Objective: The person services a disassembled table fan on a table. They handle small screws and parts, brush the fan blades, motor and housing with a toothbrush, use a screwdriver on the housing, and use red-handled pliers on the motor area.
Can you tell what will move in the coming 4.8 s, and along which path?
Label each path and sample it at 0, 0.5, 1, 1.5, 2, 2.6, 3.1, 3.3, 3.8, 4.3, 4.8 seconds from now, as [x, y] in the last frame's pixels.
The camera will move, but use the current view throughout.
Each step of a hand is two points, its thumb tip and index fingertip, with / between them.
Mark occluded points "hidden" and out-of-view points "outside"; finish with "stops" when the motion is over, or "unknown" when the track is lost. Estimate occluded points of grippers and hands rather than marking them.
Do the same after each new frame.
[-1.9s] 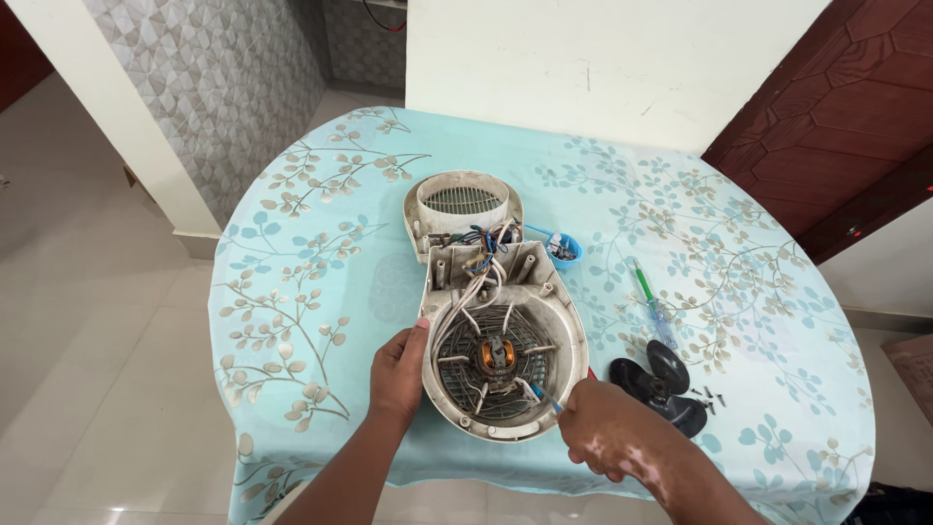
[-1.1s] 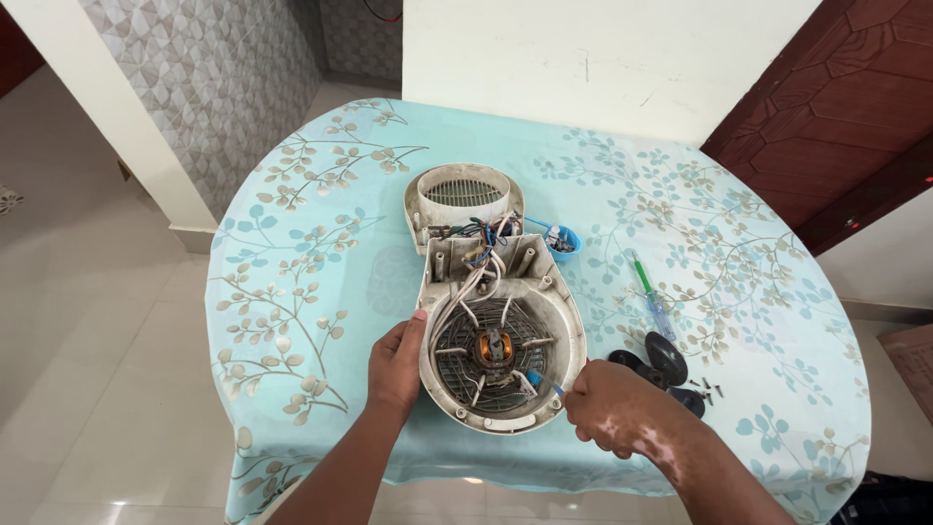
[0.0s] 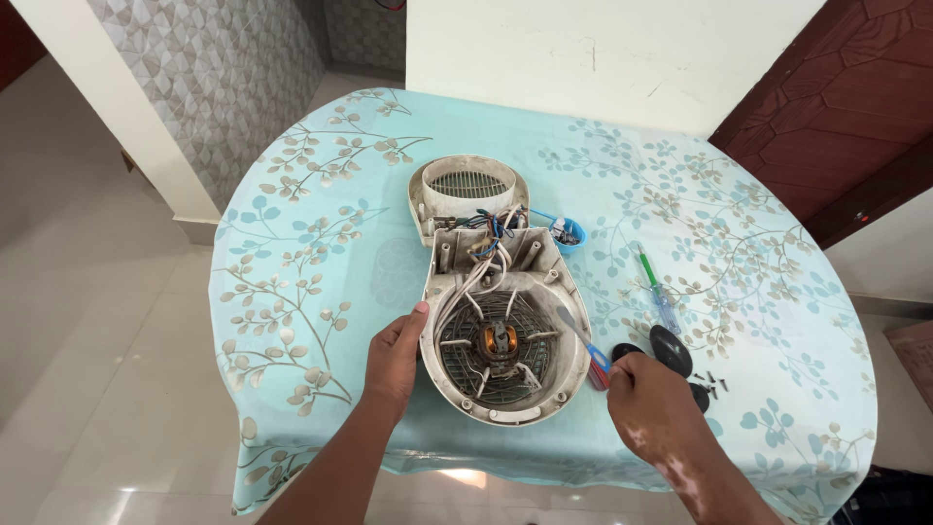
blue toothbrush: [593, 351] [588, 321] [552, 286] [539, 268] [558, 257] [499, 210] [487, 223] [510, 212] [515, 251] [513, 252] [511, 260]
left hand: [422, 308]/[437, 321] [422, 307]/[439, 324] [424, 309]/[440, 325] [467, 257]/[461, 254] [456, 231]/[459, 215] [476, 219]/[479, 225] [483, 238]/[484, 235] [461, 238]/[469, 238] [482, 249]/[478, 240] [481, 254]/[478, 243] [475, 255]/[473, 243]
right hand: [617, 371]/[613, 379] [603, 334]/[613, 361] [566, 299]/[581, 332] [551, 279]/[563, 312] [544, 265]/[566, 299] [495, 237]/[498, 238] [486, 252]/[478, 247] [508, 237]/[501, 254] [525, 264]/[515, 295] [520, 268]/[511, 297] [517, 278]/[508, 310]

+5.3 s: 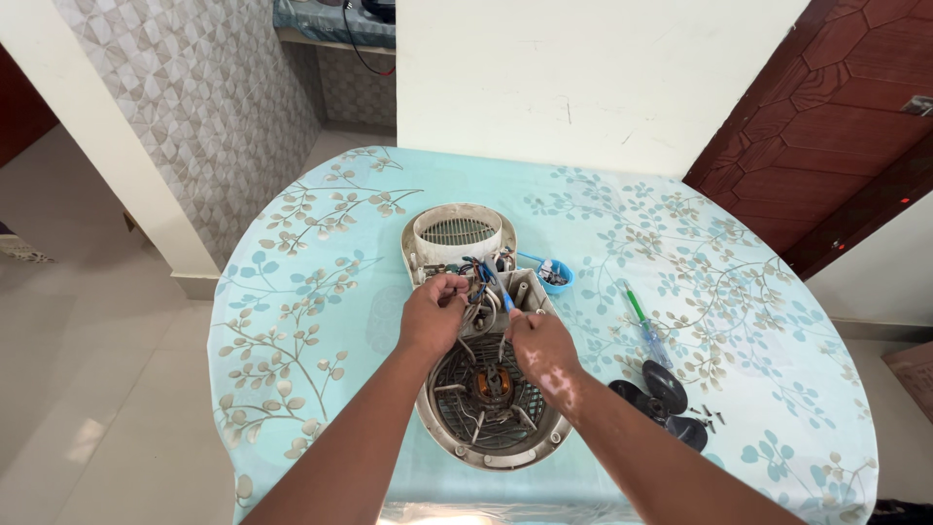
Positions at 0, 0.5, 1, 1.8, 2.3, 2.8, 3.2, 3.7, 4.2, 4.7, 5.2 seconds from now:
blue toothbrush: [506, 299] [509, 331] [509, 329] [504, 339] [491, 346] [501, 334] [479, 355] [490, 343] [474, 356] [457, 399] [473, 360]
left hand: [463, 297]/[464, 285] [468, 304]/[465, 286] [450, 335]/[431, 294] [447, 339]/[430, 307] [446, 340]/[429, 309] [447, 341]/[430, 309] [433, 320]/[430, 304] [430, 317]/[431, 306] [428, 313]/[430, 304] stops
right hand: [513, 312]/[507, 345] [516, 345]/[517, 380] [522, 342]/[523, 371] [511, 354]/[508, 382] [501, 352]/[493, 376] [507, 337]/[501, 354] [491, 371]/[484, 383] [496, 361]/[487, 371] [482, 374]/[471, 390] [462, 405]/[464, 433] [480, 376]/[472, 400]

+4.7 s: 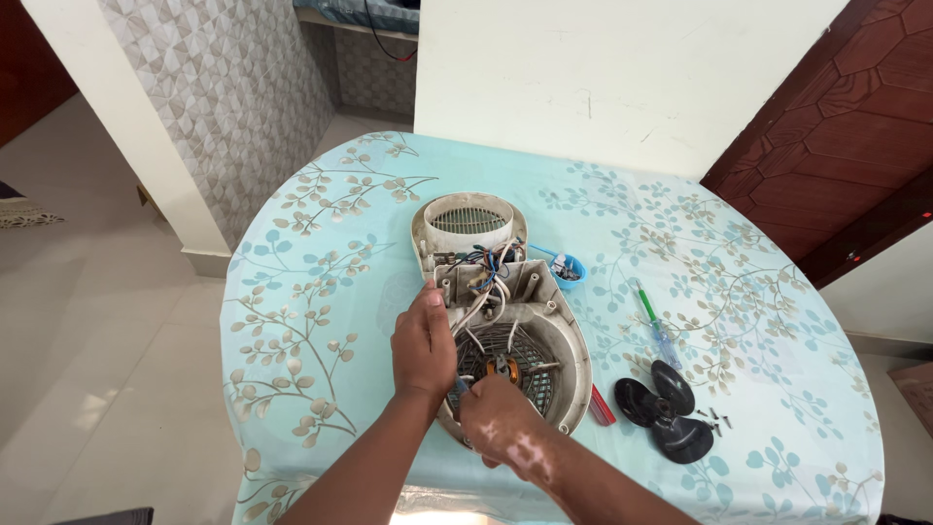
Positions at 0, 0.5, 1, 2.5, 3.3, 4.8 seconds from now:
blue toothbrush: [462, 388] [480, 351] [480, 350] [471, 371] [505, 320] [466, 319]
left hand: [434, 299]/[435, 287] [434, 300]/[439, 286] [434, 296]/[439, 286] [434, 296]/[433, 284] [428, 311]/[428, 294] [429, 339]/[444, 353]
right hand: [467, 394]/[467, 423] [486, 367]/[477, 390] [485, 367]/[478, 386] [477, 388]/[471, 412] [517, 332]/[522, 349] [477, 329]/[477, 335]

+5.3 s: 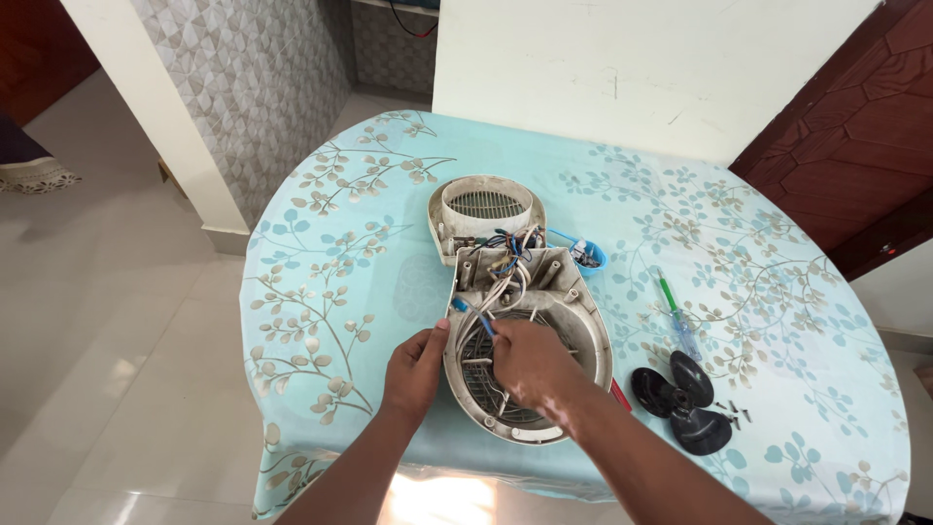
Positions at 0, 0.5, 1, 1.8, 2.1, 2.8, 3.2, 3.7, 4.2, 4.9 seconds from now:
blue toothbrush: [485, 324] [482, 332] [487, 321] [483, 374] [495, 403] [583, 426] [552, 433] [605, 421] [567, 431] [565, 429]
right hand: [499, 338]/[490, 334] [494, 348]/[486, 340] [496, 335]/[488, 328] [497, 395]/[488, 375] [517, 421]/[501, 397] [601, 431]/[615, 440] [585, 445]/[582, 447] [628, 421]/[635, 429] [594, 435]/[600, 444] [589, 432]/[598, 442]

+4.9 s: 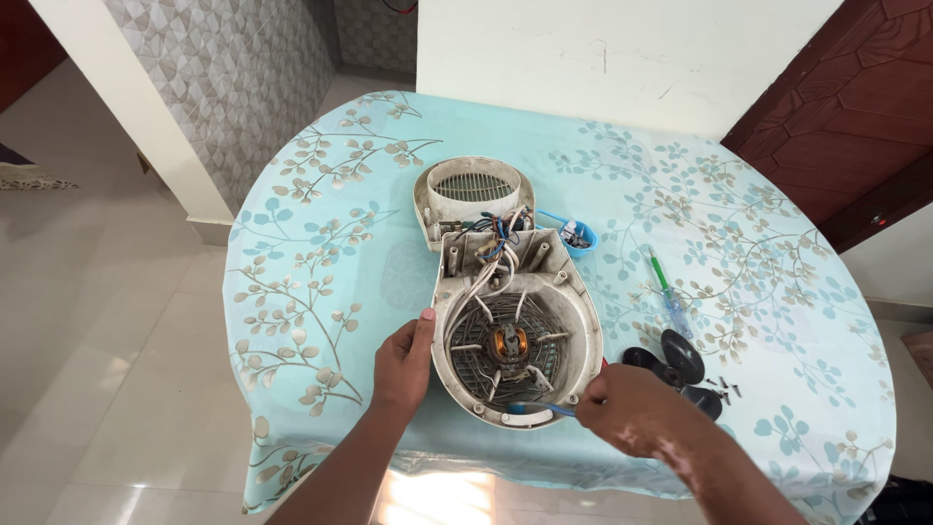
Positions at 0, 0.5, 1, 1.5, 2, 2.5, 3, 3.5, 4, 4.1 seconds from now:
blue toothbrush: [558, 410] [566, 403] [528, 406] [543, 403] [538, 407] [524, 392] [491, 389] [502, 397] [491, 384] [487, 386]
right hand: [582, 413]/[591, 422] [583, 404]/[613, 423] [547, 407]/[560, 417] [561, 405]/[581, 413] [556, 406]/[590, 427] [547, 399]/[571, 418] [505, 391]/[524, 419] [522, 405]/[533, 427] [508, 391]/[522, 421] [502, 390]/[506, 414]

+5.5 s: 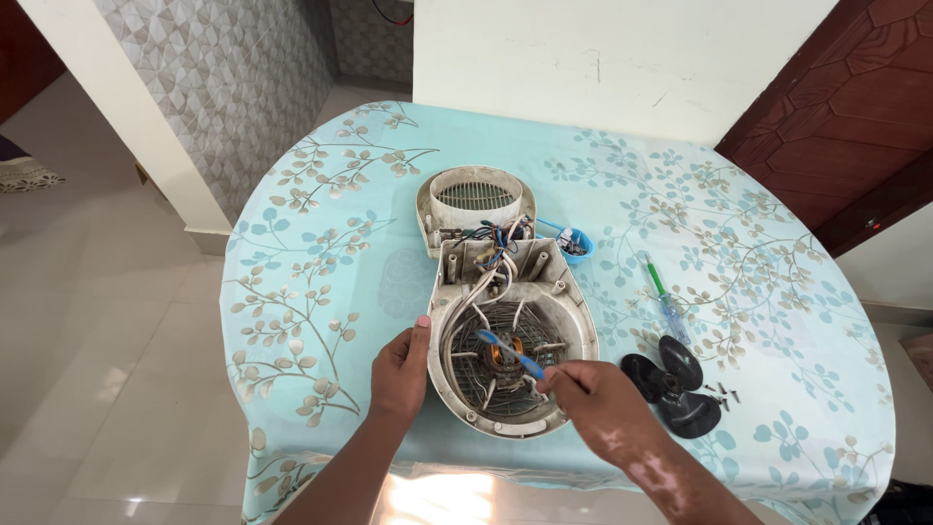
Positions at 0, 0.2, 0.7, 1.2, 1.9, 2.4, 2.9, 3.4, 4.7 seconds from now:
blue toothbrush: [526, 363] [496, 379] [484, 389] [489, 407] [503, 365] [526, 362] [526, 339] [552, 345] [553, 341]
right hand: [550, 376]/[541, 395] [513, 394]/[518, 410] [499, 405]/[505, 411] [500, 418]/[510, 431] [518, 378]/[523, 381] [539, 373]/[545, 372] [540, 351]/[545, 346] [566, 356]/[570, 358] [572, 359]/[579, 368]

